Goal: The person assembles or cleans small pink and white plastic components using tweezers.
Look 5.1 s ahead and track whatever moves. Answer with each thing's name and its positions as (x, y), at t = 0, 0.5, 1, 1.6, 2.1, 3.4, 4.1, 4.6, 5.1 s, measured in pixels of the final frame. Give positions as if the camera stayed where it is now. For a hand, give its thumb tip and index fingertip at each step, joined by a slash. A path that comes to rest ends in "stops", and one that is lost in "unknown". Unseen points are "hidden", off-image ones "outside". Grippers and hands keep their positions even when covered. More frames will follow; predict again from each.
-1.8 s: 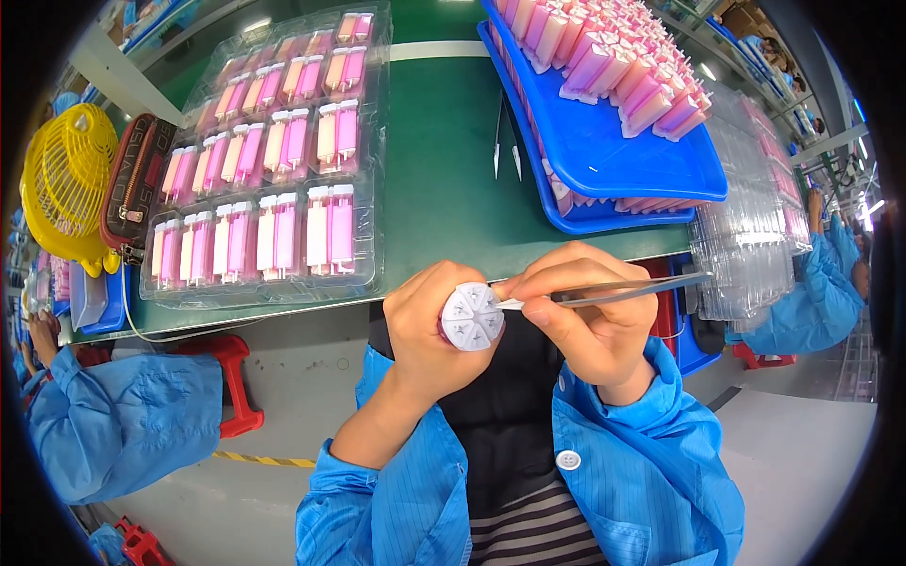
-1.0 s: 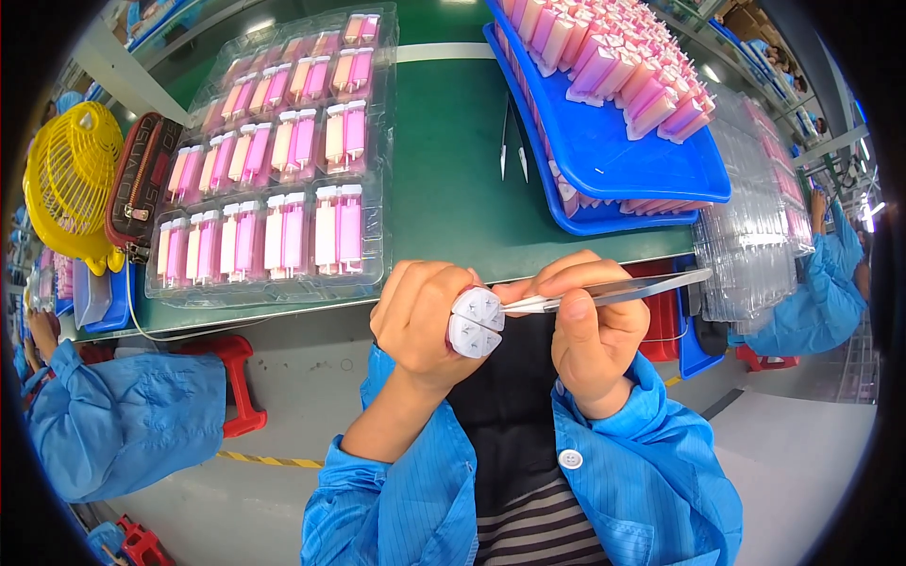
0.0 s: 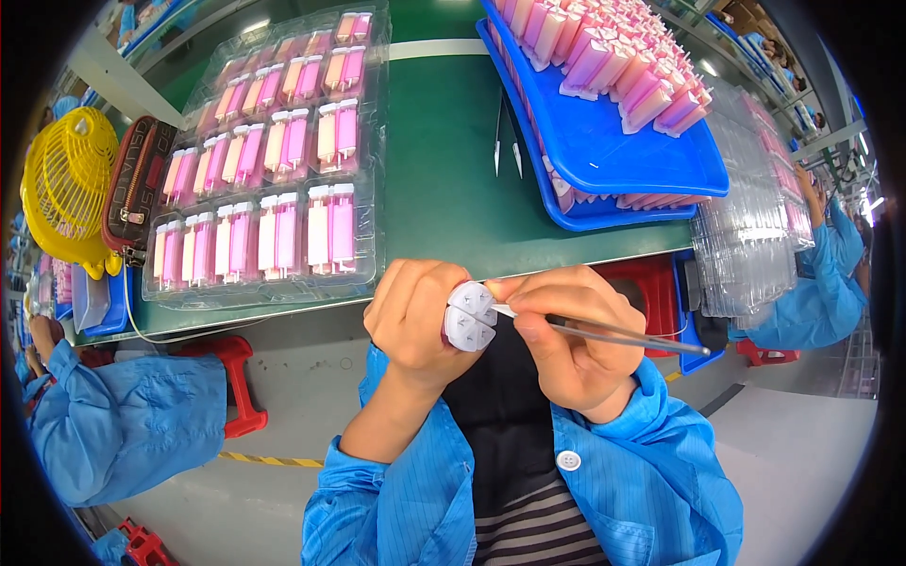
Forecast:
white-tipped metal tweezers: (602, 333) (608, 301) (607, 307) (611, 309) (602, 331) (623, 334) (615, 304) (568, 256) (586, 270)
bundle of pink and white wedge components: (467, 316) (463, 311) (466, 309) (472, 312) (467, 312) (462, 319) (346, 268) (197, 86) (194, 66)
left hand: (482, 276)/(464, 274) (475, 276)/(464, 273) (481, 276)/(464, 274) (478, 274)/(472, 276) (486, 285)/(467, 281) (487, 291)/(465, 286) (371, 240)/(349, 237) (211, 90)/(183, 83) (229, 56)/(189, 72)
right hand: (507, 313)/(516, 299) (542, 310)/(536, 293) (529, 313)/(531, 294) (531, 314)/(534, 300) (513, 330)/(517, 308) (606, 351)/(563, 295) (590, 330)/(577, 256) (533, 267)/(520, 224) (535, 280)/(523, 233)

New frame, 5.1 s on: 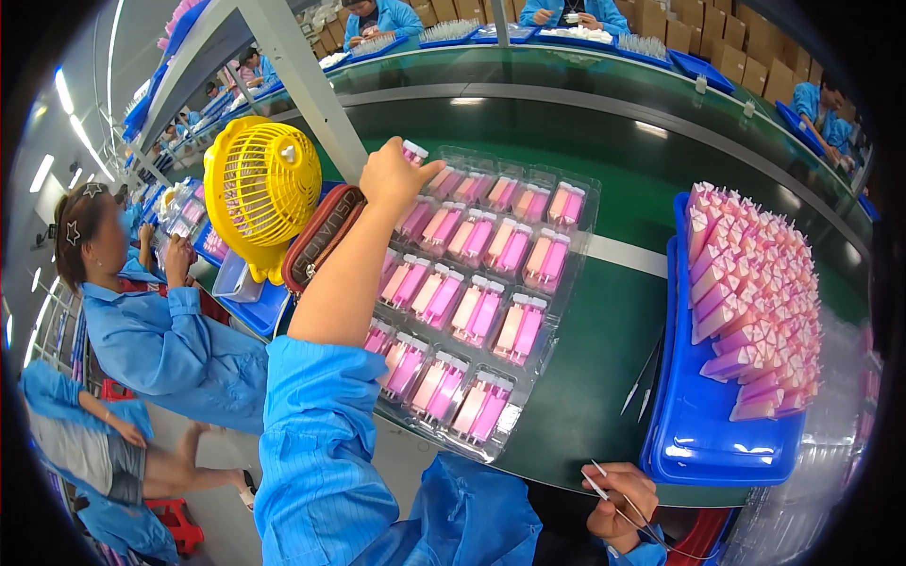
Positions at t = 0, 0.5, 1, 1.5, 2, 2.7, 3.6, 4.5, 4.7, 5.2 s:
white-tipped metal tweezers: (633, 518) (620, 508) (610, 508) (766, 538) (780, 443) (730, 548) (615, 503) (622, 543) (620, 543) (659, 524)
bundle of pink and white wedge components: (412, 156) (447, 167) (450, 175) (442, 173) stops
bundle of pink and white wedge components: hidden hidden hidden (734, 353) (710, 369) (661, 463) (598, 458) (581, 526) (579, 522) (561, 510)
left hand: (447, 167)/(406, 157) (447, 177)/(435, 164) (455, 183)/(448, 171) (665, 336)/(660, 306) (701, 364)/(690, 345) (653, 480)/(668, 442) (596, 480)/(610, 435) (595, 508)/(603, 494) (596, 508)/(599, 495) (586, 531)/(578, 513)
right hand: (595, 510)/(610, 471) (587, 506)/(604, 474) (578, 494)/(592, 475) (762, 511)/(777, 509) (772, 408)/(795, 407) (708, 517)/(749, 516) (600, 484)/(617, 470) (577, 544)/(600, 513) (578, 536)/(604, 508) (648, 512)/(637, 484)

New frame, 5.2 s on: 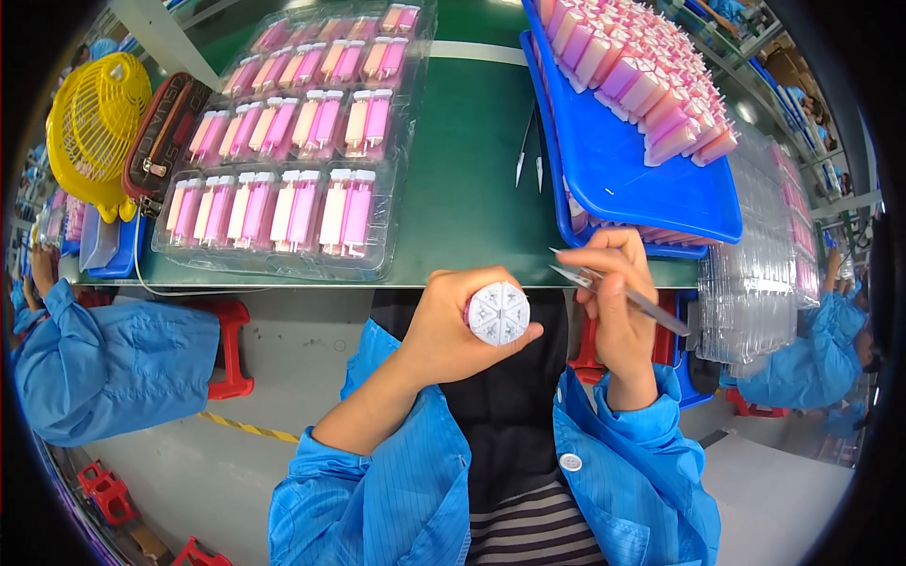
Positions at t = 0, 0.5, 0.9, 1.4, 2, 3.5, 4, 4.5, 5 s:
white-tipped metal tweezers: (623, 293) (604, 316) (599, 327) (600, 322) (600, 315) (606, 313) (606, 310) (603, 326) (613, 310)
bundle of pink and white wedge components: (494, 313) (505, 325) (508, 327) (511, 329) (507, 335) (508, 323) stops
left hand: (537, 331)/(515, 311) (537, 355)/(518, 330) unknown
right hand: (602, 275)/(571, 255) (539, 341)/(535, 317) (520, 350)/(527, 326) (523, 342)/(532, 328) (530, 344)/(529, 324) (545, 313)/(542, 304) (547, 311)/(541, 302) (526, 324)/(533, 316) (546, 320)/(545, 300)

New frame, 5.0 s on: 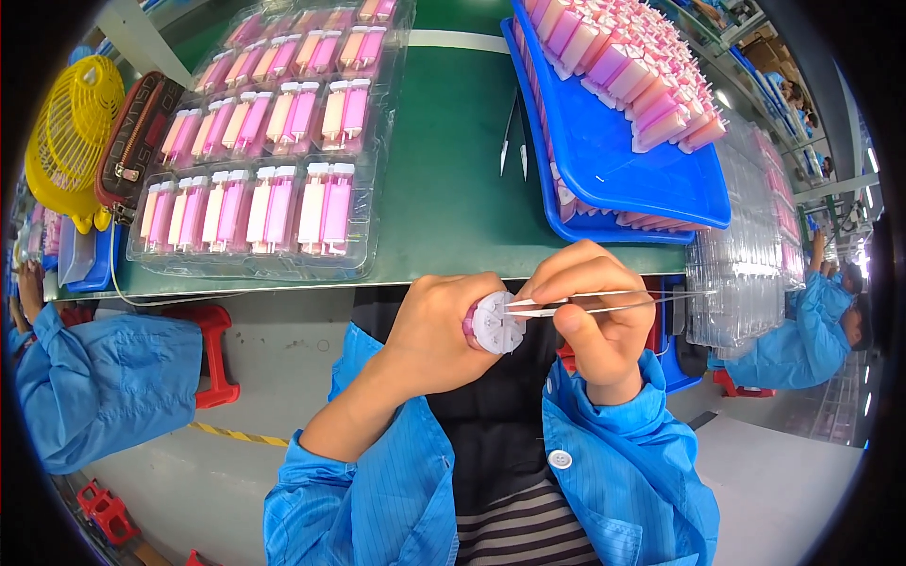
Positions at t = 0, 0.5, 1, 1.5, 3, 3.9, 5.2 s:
white-tipped metal tweezers: (609, 301) (603, 312) (607, 310) (613, 313) (603, 299) (600, 290) (599, 321)
bundle of pink and white wedge components: (494, 323) (496, 333) (500, 337) (488, 313) (479, 307) (479, 308) (471, 314)
left hand: (513, 331)/(500, 310) (520, 343)/(508, 320) (519, 343)/(509, 323) (509, 310)/(495, 295) (492, 284)/(476, 278) (487, 283)/(470, 279) (485, 298)/(472, 289)
right hand: (540, 314)/(538, 293) (533, 331)/(532, 311) (536, 323)/(540, 309) (534, 322)/(538, 297) (537, 295)/(534, 279) (523, 284)/(522, 276) (515, 311)/(522, 287)

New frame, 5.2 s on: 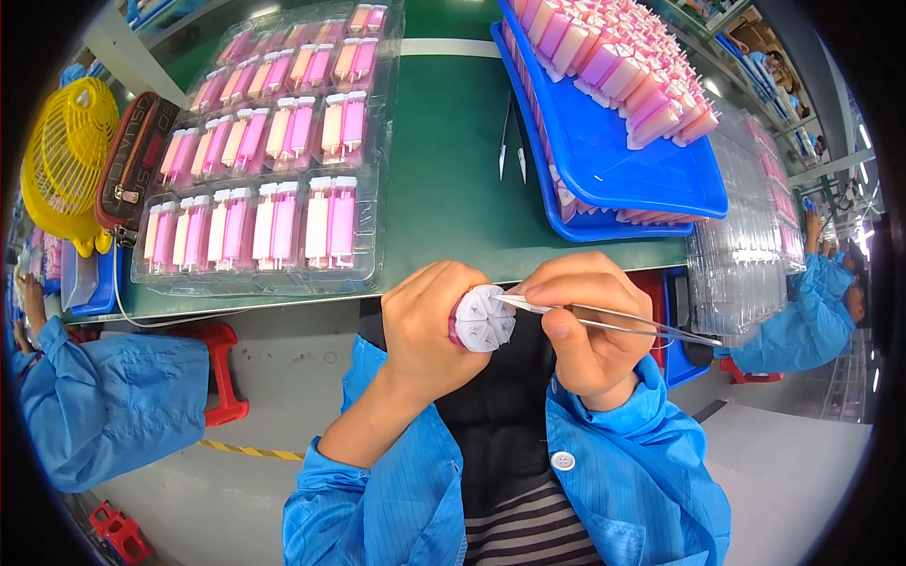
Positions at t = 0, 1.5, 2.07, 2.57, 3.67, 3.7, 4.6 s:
white-tipped metal tweezers: (609, 318) (616, 266) (614, 261) (613, 267) (613, 295) (612, 294) (612, 317)
left hand: (494, 302)/(481, 294) (508, 331)/(489, 313) stops
right hand: (527, 313)/(532, 290) (541, 289)/(534, 279) (538, 283)/(536, 284) (536, 297)/(530, 292) (564, 294)/(544, 284) (560, 295)/(544, 284) (526, 299)/(530, 292)

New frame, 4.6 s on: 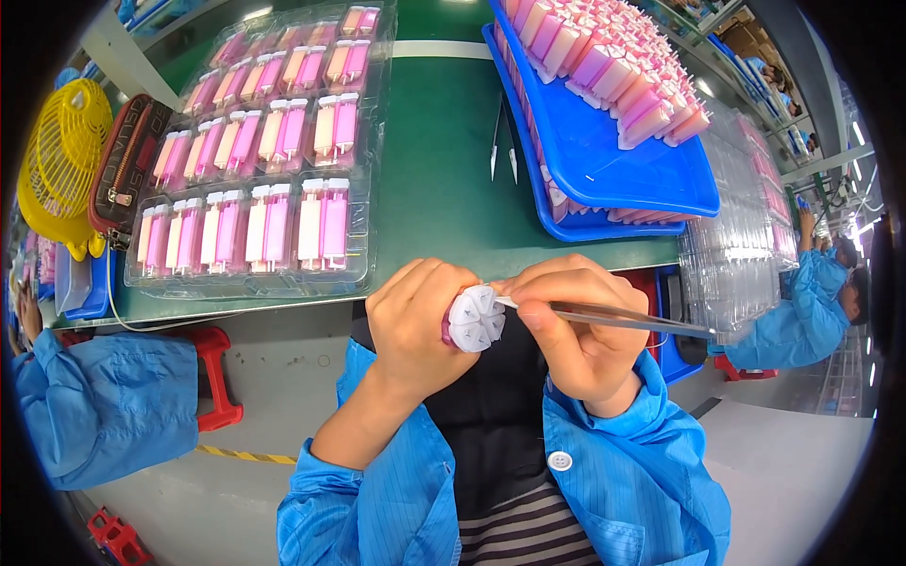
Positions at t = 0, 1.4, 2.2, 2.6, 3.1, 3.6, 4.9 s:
white-tipped metal tweezers: (606, 316) (605, 297) (567, 349) (602, 319) (600, 326) (593, 315) (590, 303)
bundle of pink and white wedge components: (474, 318) (474, 320) (464, 313) (464, 307) (466, 306) (466, 302) (473, 301)
left hand: (494, 291)/(473, 294) (485, 293)/(470, 289) (498, 328)/(487, 302) (492, 312)/(474, 294) (487, 296)/(468, 288) (488, 293)/(466, 286) (478, 288)/(464, 282)
right hand: (520, 298)/(523, 291) (530, 302)/(525, 293) (528, 382)/(508, 284) (566, 351)/(533, 287) (533, 351)/(511, 315) (524, 334)/(514, 314) (516, 316)/(513, 306)

